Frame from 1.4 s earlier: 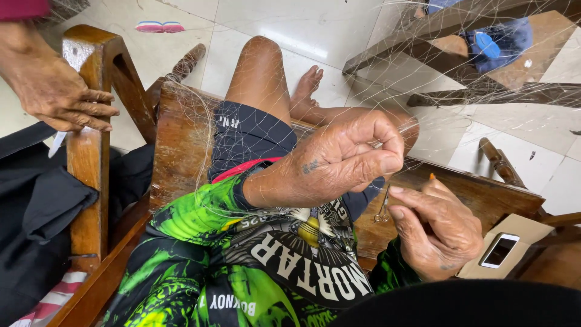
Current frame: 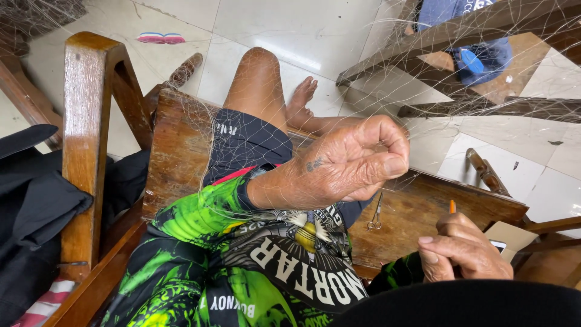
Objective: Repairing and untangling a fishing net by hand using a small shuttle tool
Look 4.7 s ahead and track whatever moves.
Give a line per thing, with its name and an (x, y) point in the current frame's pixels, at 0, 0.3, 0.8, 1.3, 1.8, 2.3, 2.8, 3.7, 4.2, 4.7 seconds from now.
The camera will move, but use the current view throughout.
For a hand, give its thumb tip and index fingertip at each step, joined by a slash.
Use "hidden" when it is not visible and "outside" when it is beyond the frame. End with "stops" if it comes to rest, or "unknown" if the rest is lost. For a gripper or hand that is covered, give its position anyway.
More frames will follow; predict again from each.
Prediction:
clear nylon fishing net: (386, 120) (384, 119) (385, 117) (383, 116) (380, 115) (379, 118) (378, 118) (373, 119) (374, 124) (374, 124)
orange netting shuttle: (452, 208) (459, 212) (466, 218) (477, 221) (480, 223) (474, 217) (435, 214) (422, 213) stops
left hand: (400, 162)/(398, 165) (400, 164)/(397, 165) (396, 161)/(395, 161) (394, 160)/(393, 160) (393, 158)/(392, 160) (387, 161)/(385, 165) (381, 159)/(379, 162) (381, 161)/(379, 165) (383, 182)/(401, 165) (387, 174)/(381, 179)
right hand: (425, 241)/(424, 238) (435, 249)/(429, 242) (438, 251)/(434, 244) (448, 261)/(443, 249) (450, 258)/(446, 248) (448, 230)/(439, 229) (409, 229)/(409, 228) (397, 239)/(397, 234) (395, 236)/(395, 233) (403, 237)/(402, 234)

